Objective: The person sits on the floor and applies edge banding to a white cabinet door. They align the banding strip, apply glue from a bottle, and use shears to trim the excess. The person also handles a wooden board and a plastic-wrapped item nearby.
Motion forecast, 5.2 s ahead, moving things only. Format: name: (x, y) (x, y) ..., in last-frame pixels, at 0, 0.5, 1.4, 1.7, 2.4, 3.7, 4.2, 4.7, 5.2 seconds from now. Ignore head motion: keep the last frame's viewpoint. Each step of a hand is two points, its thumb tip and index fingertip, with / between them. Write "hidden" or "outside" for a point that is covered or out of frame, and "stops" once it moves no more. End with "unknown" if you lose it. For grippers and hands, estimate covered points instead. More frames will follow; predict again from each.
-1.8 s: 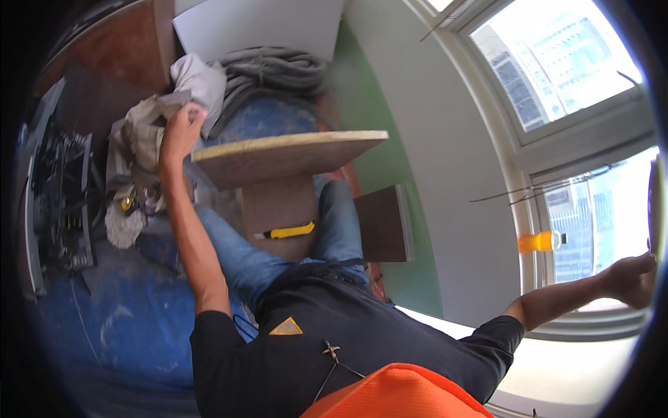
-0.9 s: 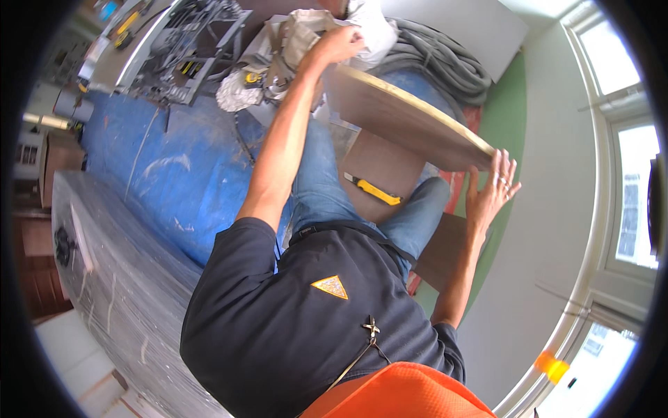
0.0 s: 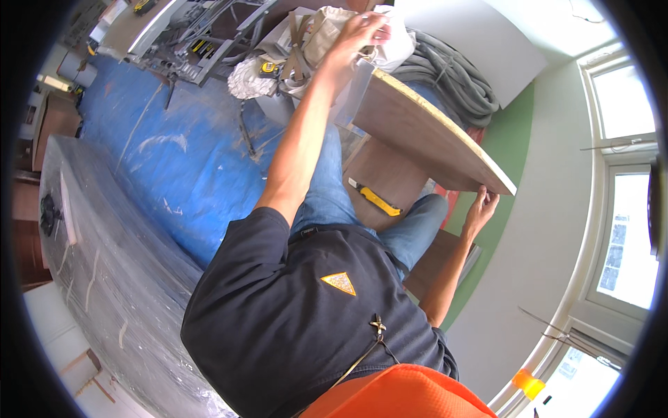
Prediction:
brown edge banding strip: hidden hidden (295, 38) (295, 38) (294, 37) (428, 8) (417, 34) (468, 70) (469, 114)
left hand: (383, 19)/(388, 23) (370, 56)/(380, 62) (310, 63)/(309, 65) (308, 56)/(301, 56) (297, 50)/(295, 50) (413, 33)/(411, 32) (410, 34)/(411, 31) (424, 41)/(420, 28) (416, 34)/(426, 43)
right hand: (484, 187)/(493, 185) (480, 187)/(491, 187) (480, 185)/(492, 185) (481, 187)/(493, 186) (481, 188)/(493, 186) (513, 183)/(509, 174) (441, 41)/(448, 36) (478, 96)/(475, 105) (499, 167)/(494, 158)

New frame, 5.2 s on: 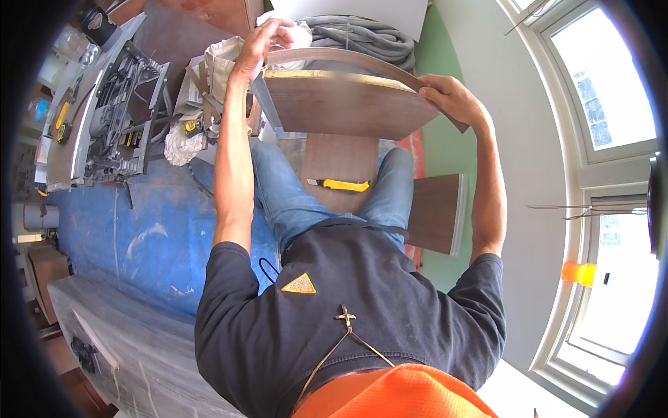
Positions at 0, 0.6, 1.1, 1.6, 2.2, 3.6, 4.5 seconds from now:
brown edge banding strip: (365, 62) (369, 72) (360, 74) (360, 72) (356, 72) (362, 47) (188, 90)
left hand: (280, 26)/(296, 27) (294, 62)/(304, 52) (294, 65)/(308, 55) (291, 64)/(302, 55) (280, 62)/(288, 53) (292, 48)/(299, 40) (188, 103)/(184, 100)
right hand: (424, 91)/(416, 86) (435, 91)/(426, 83) (456, 93)/(448, 88) (452, 92)/(445, 88) (450, 89)/(442, 91) (468, 65)/(468, 54) (422, 71)/(429, 60)

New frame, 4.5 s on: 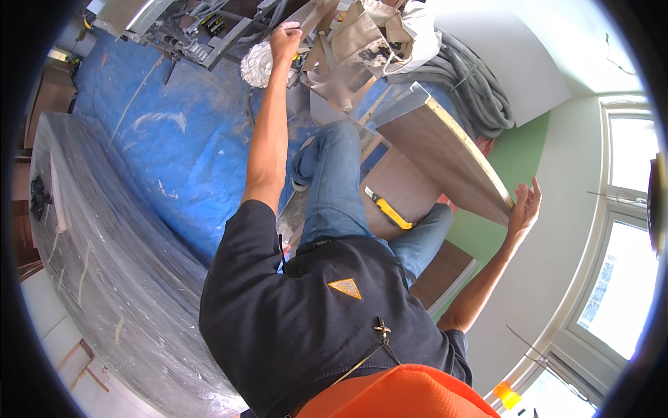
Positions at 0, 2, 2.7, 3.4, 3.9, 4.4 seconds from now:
wood-grain cabinet door with white back: (444, 157) (449, 161) (456, 171) stops
brown edge banding strip: (316, 21) (321, 34) stops
light wood-grain edge banding strip: hidden outside (507, 150) (496, 162) (487, 160) (488, 160)
left hand: (302, 31)/(299, 25) outside (460, 80)/(463, 67) (451, 89)/(457, 83) (452, 92)/(460, 93) (448, 86)/(457, 87)
right hand: (525, 186)/(534, 179) (528, 193)/(537, 186) (546, 224)/(553, 212) (541, 228)/(545, 218) (536, 224)/(541, 215) (537, 222)/(541, 212)

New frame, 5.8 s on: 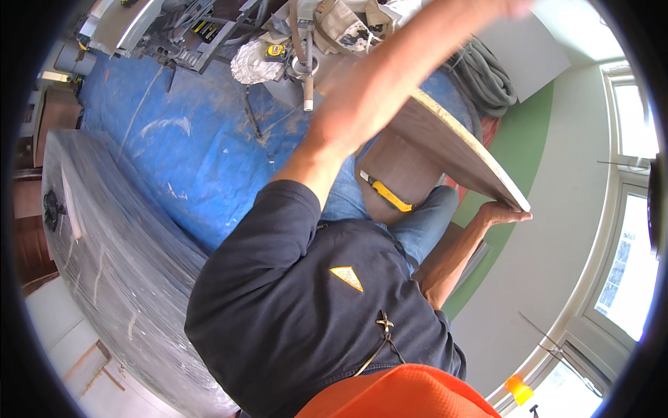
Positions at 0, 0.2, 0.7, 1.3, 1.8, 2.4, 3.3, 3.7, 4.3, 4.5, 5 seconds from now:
wood-grain cabinet door with white back: (449, 152) (440, 138) (443, 135) (440, 131) (444, 134) (444, 142) (448, 140) (449, 144) (439, 135) (445, 136) (443, 139)
brown edge banding strip: (295, 31) (295, 31) (295, 31) (295, 26) (387, 8) (522, 142) (495, 143) (497, 153) (481, 140) (480, 133) (494, 150)
right hand: (530, 219)/(524, 193) (530, 218)/(522, 192) (534, 213)/(527, 190) (533, 212)/(526, 190) (531, 204)/(523, 189) (540, 209)/(532, 183) (544, 192)/(541, 183) (548, 206)/(536, 183) (540, 199)/(533, 179) stops

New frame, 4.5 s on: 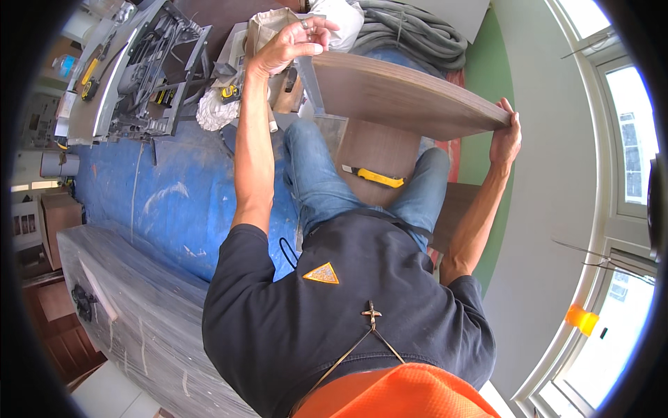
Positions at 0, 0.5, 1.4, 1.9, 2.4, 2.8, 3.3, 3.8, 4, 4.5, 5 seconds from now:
wood-grain cabinet door with white back: (402, 100) (401, 104) (392, 96) (392, 96) (392, 96) (392, 96) (392, 96) (393, 89) (389, 95) (389, 94) (394, 93)
brown edge banding strip: (412, 75) (422, 79) (426, 52) (396, 42) (432, 56) (447, 70) (470, 81) (486, 76) (465, 83) (453, 91) (407, 42)
left hand: (322, 51)/(338, 32) (317, 51)/(332, 33) (325, 42)/(334, 25) (332, 36)/(337, 20) (333, 33)/(335, 17) (329, 25)/(334, 17) (326, 32)/(327, 21) (329, 61)/(323, 42) (331, 63)/(327, 52) stops
right hand: (517, 114)/(502, 100) (515, 114)/(500, 99) (546, 23)/(558, 12) (344, 57)/(327, 32) (352, 45)/(345, 26) (365, 60)/(365, 42) (377, 72)/(380, 53) (388, 38)/(390, 19) (371, 52)/(372, 35) (362, 40)/(366, 45) (384, 37)/(380, 44)

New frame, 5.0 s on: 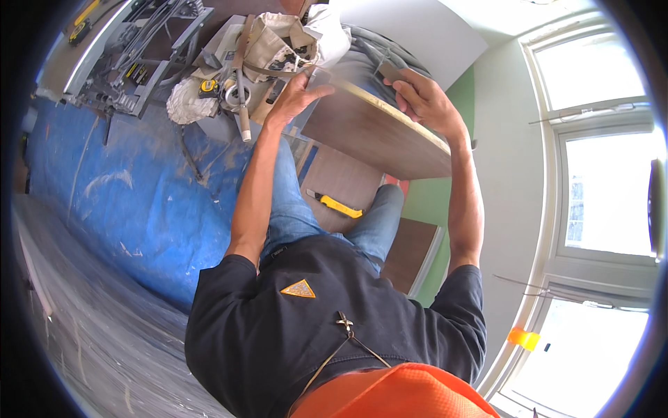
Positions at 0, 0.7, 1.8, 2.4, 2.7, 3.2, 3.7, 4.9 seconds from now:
wood-grain cabinet door with white back: (374, 130) (373, 131) (378, 128) (374, 112) (383, 109) (388, 115) (360, 156) (346, 162)
brown edge banding strip: (420, 96) (456, 143) (442, 205) (462, 155) (463, 164) (454, 182) (434, 238) (411, 221)
left hand: (332, 89)/(332, 78) (326, 87)/(319, 81) (334, 90)/(320, 76) (336, 65)/(321, 68) (343, 65)/(328, 61) (339, 85)/(322, 62) (302, 135)/(306, 126) (286, 164)/(296, 158)
right hand: (400, 85)/(391, 88) (413, 90)/(406, 74) (459, 159)/(455, 171) (455, 123)/(459, 141) (461, 124)/(460, 137) (462, 148)/(456, 151) (439, 199)/(436, 188) (399, 210)/(402, 206)

